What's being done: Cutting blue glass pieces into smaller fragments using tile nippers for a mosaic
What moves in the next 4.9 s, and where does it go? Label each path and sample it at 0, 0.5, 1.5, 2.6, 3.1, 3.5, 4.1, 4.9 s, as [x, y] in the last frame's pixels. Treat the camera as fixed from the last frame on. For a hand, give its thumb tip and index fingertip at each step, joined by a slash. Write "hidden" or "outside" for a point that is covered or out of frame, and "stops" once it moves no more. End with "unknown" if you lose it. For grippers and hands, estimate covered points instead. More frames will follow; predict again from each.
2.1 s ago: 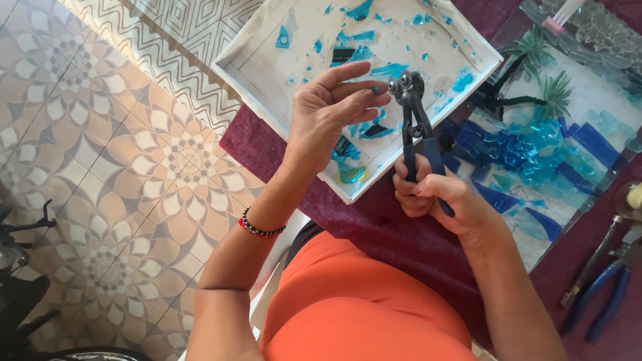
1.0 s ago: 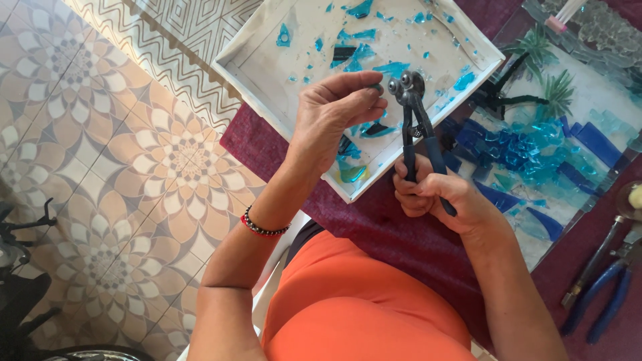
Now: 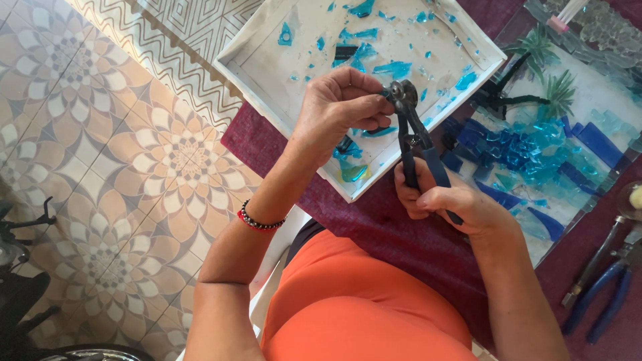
left hand: [384, 100]/[381, 90] [385, 100]/[381, 92] [383, 96]/[378, 90] [381, 96]/[376, 90] [381, 93]/[376, 89] [381, 97]/[376, 92] [379, 97]/[373, 90] [368, 75]/[387, 81]
right hand: [418, 204]/[404, 187] [417, 204]/[405, 191] [409, 202]/[403, 188] [401, 196]/[398, 188] [395, 193]/[399, 187] [401, 197]/[401, 188] [397, 193]/[401, 186] [415, 188]/[405, 178]

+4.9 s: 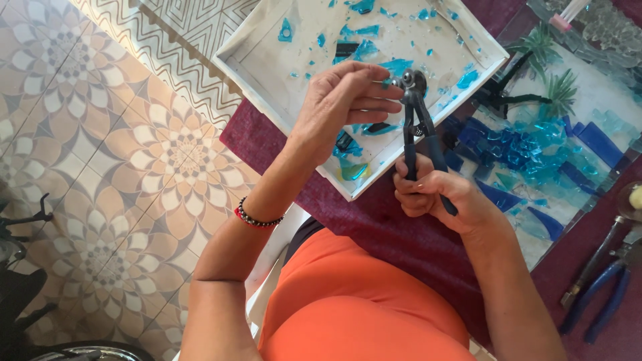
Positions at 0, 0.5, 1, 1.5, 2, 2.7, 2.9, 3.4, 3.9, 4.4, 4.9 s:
wheeled tile nippers with dark blue handles: [418, 128] [418, 131] [417, 132] [417, 131] [411, 140] [409, 141] [410, 141] [404, 141] [400, 147] stops
left hand: [370, 72]/[389, 79] [385, 89]/[396, 69] [386, 89]/[383, 51] [379, 95]/[380, 78] [380, 91]/[384, 79] [385, 93]/[385, 90] [385, 93]/[383, 89] [371, 51]/[411, 72] [381, 54]/[412, 84] [376, 54]/[408, 80] [378, 55]/[406, 81]
right hand: [416, 187]/[406, 177] [414, 191]/[406, 179] [415, 194]/[406, 180] [412, 196]/[393, 172] [407, 208]/[389, 180] [406, 204]/[404, 191] [407, 203]/[402, 190] [396, 199]/[396, 192] [379, 199]/[379, 191] [382, 188]/[389, 195] [383, 193]/[386, 191]

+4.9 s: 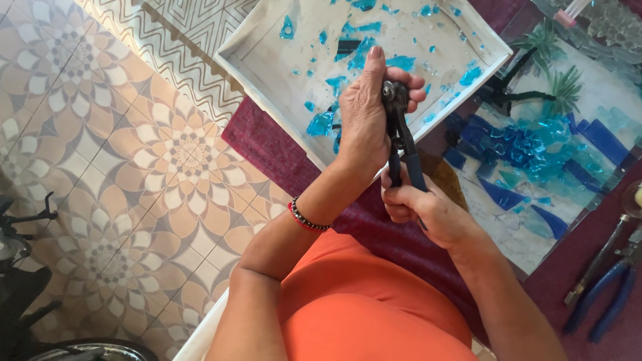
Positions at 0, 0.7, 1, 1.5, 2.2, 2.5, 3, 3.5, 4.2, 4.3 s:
wheeled tile nippers with dark blue handles: [401, 143] [401, 143] [402, 141] [404, 135] [458, 109] [462, 109] [501, 106] [590, 179] [510, 110] [511, 122]
left hand: [378, 53]/[407, 78] [374, 53]/[404, 76] [371, 56]/[400, 75] [363, 55]/[405, 60] [403, 94]/[393, 37] [395, 70]/[409, 26] [391, 79]/[422, 44] [537, 149]/[550, 150] [271, 47]/outside [304, 33]/outside
right hand: [384, 192]/[387, 190] [384, 189]/[391, 191] [390, 192]/[384, 191] [396, 190]/[398, 189] [432, 172]/[429, 163] [431, 170]/[432, 164] [455, 170]/[454, 152] [550, 195]/[550, 157] [423, 153]/[436, 130] [424, 137]/[440, 122]

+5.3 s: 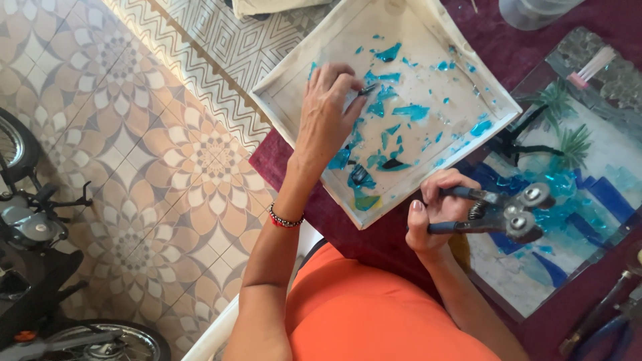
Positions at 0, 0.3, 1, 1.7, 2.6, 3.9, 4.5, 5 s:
dark striped glass piece: [367, 90] [357, 81] [354, 88] [361, 128] [359, 123] [346, 89] hidden hidden
triangular turquoise glass shard: [388, 53] [388, 53] [388, 53] [388, 53] [388, 53] [388, 53] [390, 59] [403, 66]
left hand: [364, 97]/[358, 89] [357, 93]/[348, 60] [368, 94]/[359, 79] [361, 137]/[365, 137] [355, 130]/[359, 139] [356, 80]/[354, 75] [391, 63]/[388, 56] [396, 69]/[386, 36]
right hand: [424, 200]/[440, 190] [417, 198]/[442, 186] [410, 202]/[440, 188] [413, 200]/[441, 186] [415, 201]/[444, 186] [414, 199]/[444, 182] [425, 199]/[442, 184] [422, 202]/[441, 187]

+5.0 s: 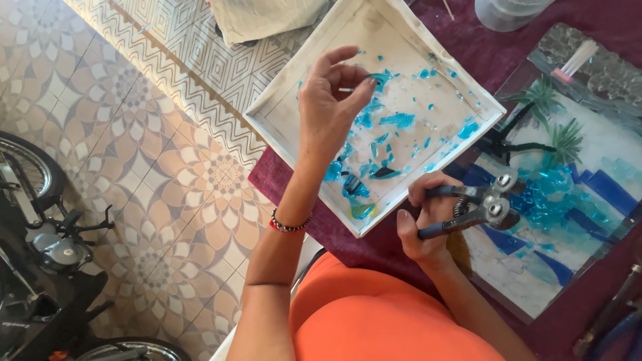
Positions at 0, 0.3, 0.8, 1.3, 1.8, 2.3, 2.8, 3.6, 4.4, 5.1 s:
wheeled tile nippers with dark blue handles: [468, 208] [467, 208] [466, 206] [465, 206] [466, 207] [465, 208] [463, 208] [462, 208] [465, 208] [481, 173]
triangular turquoise glass shard: [379, 78] [376, 85] [376, 91] [375, 87] [356, 90] [331, 100] [324, 108] [316, 110] stops
left hand: [371, 82]/[359, 53] [370, 89]/[362, 67] [365, 88]/[358, 66] [373, 95]/[371, 87] [350, 93]/[352, 74] [326, 95]/[326, 79] [326, 111]/[321, 102] [342, 133]/[338, 138] [347, 117]/[356, 105] [354, 130]/[360, 111]
right hand: [405, 208]/[424, 192] [404, 207]/[422, 192] [403, 208]/[422, 193] [402, 207]/[420, 193] [402, 207]/[422, 193] [402, 207]/[421, 189] [398, 208]/[418, 189] [397, 209]/[417, 191] [392, 211]/[420, 188] [410, 202]/[430, 176]

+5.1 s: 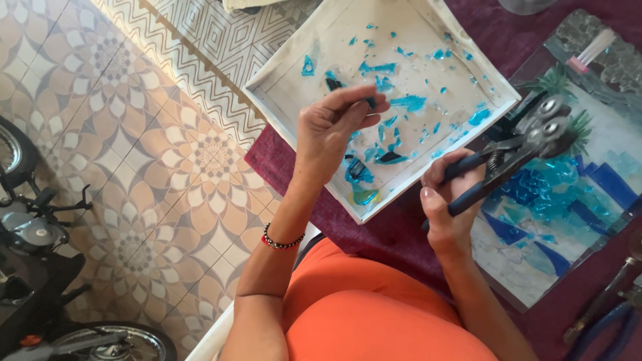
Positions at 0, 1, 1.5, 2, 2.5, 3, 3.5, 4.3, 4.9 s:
wheeled tile nippers with dark blue handles: [502, 158] [417, 157] [411, 162] [409, 160] [405, 157] stops
dark striped glass piece: [370, 101] [380, 98] [392, 106] stops
left hand: [369, 107]/[377, 86] [375, 99]/[380, 90] [384, 104]/[389, 99] [386, 107]/[390, 103] stops
right hand: [423, 186]/[445, 160] [400, 204]/[393, 195] [399, 214]/[387, 204] [401, 209]/[389, 199] [395, 206]/[391, 197] [394, 206]/[390, 196] [391, 205]/[389, 199] [394, 213]/[390, 197] [394, 211]/[390, 197]

